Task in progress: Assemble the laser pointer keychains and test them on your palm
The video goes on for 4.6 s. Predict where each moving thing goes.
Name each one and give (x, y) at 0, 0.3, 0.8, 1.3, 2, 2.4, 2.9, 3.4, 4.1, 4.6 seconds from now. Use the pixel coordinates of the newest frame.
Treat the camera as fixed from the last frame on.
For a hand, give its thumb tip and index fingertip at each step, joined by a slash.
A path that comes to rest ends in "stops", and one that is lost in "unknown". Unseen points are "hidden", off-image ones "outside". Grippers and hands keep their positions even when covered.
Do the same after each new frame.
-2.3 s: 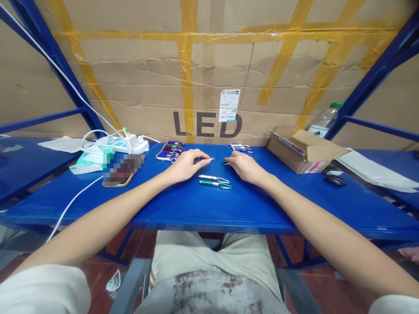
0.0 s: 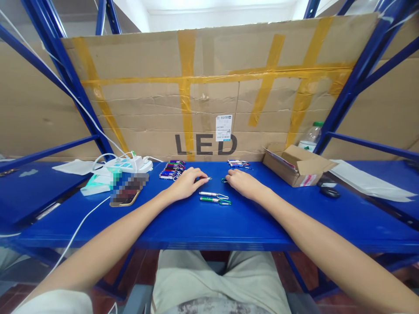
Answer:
green carabiner clip: (225, 181) (224, 180) (217, 178) (214, 181) (214, 179) (215, 177) stops
right hand: (230, 180)/(230, 183) (229, 180)/(232, 184) (219, 181)/(217, 182) (217, 182)/(215, 182) (217, 182)/(213, 180) (218, 180)/(216, 183) (217, 176)/(213, 177) (217, 177)/(213, 178) (216, 178)/(213, 180) (219, 177)/(214, 174)

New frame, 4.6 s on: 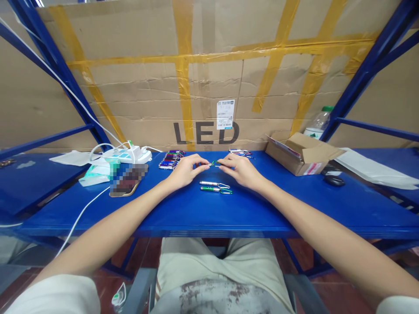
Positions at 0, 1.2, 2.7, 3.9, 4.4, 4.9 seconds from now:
green laser pointer: (209, 164) (213, 178) (210, 179) stops
green laser pointer keychain: (211, 189) (211, 189) (215, 185) (213, 185) (208, 188) (213, 166)
green carabiner clip: (217, 165) (223, 178) (223, 181) (222, 177) stops
left hand: (210, 165)/(210, 165) (210, 176)/(209, 177) (214, 186)/(213, 178) (211, 188)/(209, 176) (205, 170)/(205, 172) (204, 160)/(204, 161)
right hand: (220, 167)/(214, 163) (224, 174)/(226, 177) (223, 176)/(222, 177) (219, 185)/(218, 176) (211, 188)/(211, 188) (215, 169)/(216, 168)

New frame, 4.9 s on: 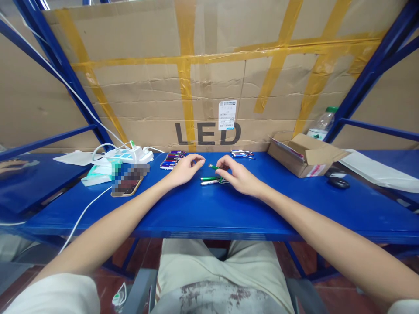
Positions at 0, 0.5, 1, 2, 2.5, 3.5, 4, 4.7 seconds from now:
green laser pointer keychain: (215, 167) (223, 162) (220, 166) (221, 166) (222, 168) (222, 168) (222, 169) (218, 171)
left hand: (205, 160)/(205, 161) (193, 143)/(204, 151) (181, 136)/(203, 147) (180, 136)/(201, 147) (180, 137)/(201, 148) (181, 137)/(201, 148) (182, 137)/(202, 148) (218, 172)/(215, 173)
right hand: (217, 170)/(217, 169) (222, 166)/(220, 166) (220, 165)/(219, 170) (222, 171)/(219, 172) (221, 172)/(223, 177) (221, 172)/(224, 177) (221, 173)/(223, 177) (218, 175)/(220, 180)

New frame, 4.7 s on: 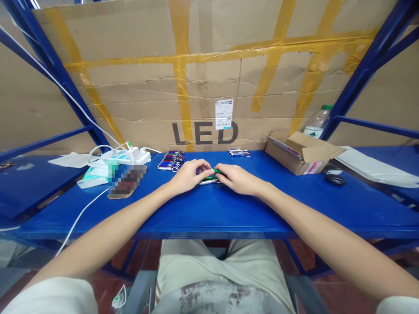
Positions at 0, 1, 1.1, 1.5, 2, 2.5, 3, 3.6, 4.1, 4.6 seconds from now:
silver laser pointer keychain: (208, 182) (208, 182) (208, 182) (208, 182) (208, 182) (208, 182) (207, 186) (208, 190) (215, 170) (219, 163)
green laser pointer keychain: (216, 171) (212, 169) (212, 168) (210, 170) (210, 172) (209, 172) (205, 173) stops
left hand: (215, 171)/(212, 172) (212, 171)/(212, 167) (213, 173)/(213, 169) (211, 172)/(210, 172) (206, 174)/(209, 171) (204, 172)/(205, 171) (204, 172)/(205, 170) (201, 163)/(202, 163) (200, 170)/(202, 167) (203, 173)/(205, 173)
right hand: (216, 175)/(218, 179) (217, 165)/(219, 172) (216, 167)/(218, 174) (216, 168)/(218, 175) (220, 168)/(219, 171) (219, 169)/(218, 171) (210, 185)/(211, 186) (208, 190)/(210, 191) (214, 170)/(213, 171) (217, 166)/(218, 167)

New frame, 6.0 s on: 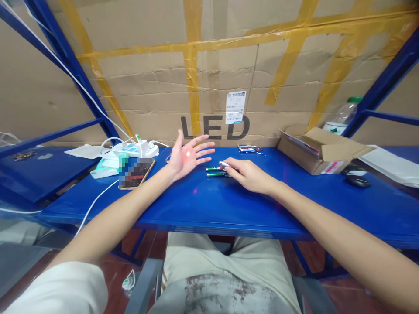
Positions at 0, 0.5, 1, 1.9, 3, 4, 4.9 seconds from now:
silver laser pointer keychain: (225, 165) (225, 167) (224, 168) (221, 169) (219, 160) (216, 165) (214, 165)
left hand: (183, 128)/(210, 136) (182, 128)/(210, 136) (183, 127)/(211, 137) (224, 170)/(220, 168) (213, 161)/(214, 161) (208, 164)/(209, 166) (205, 151)/(207, 153)
right hand: (225, 167)/(222, 172) (224, 170)/(220, 174) (223, 172)/(220, 177) (222, 173)/(221, 176) (231, 160)/(225, 162) (229, 166)/(225, 165) (222, 175)/(219, 176)

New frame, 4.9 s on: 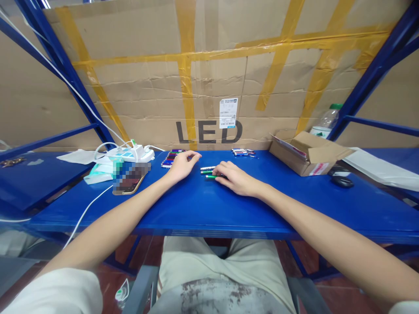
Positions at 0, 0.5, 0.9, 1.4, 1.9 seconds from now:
green laser pointer: (211, 177) (220, 163) (221, 163) (220, 164) (220, 168)
left hand: (200, 155)/(202, 157) (198, 152)/(200, 155) (181, 136)/(199, 149) (174, 134)/(199, 145) (178, 134)/(202, 146)
right hand: (216, 178)/(214, 179) (223, 162)/(220, 163) (221, 165)/(221, 166) (221, 163)/(220, 169) (219, 169)/(217, 172)

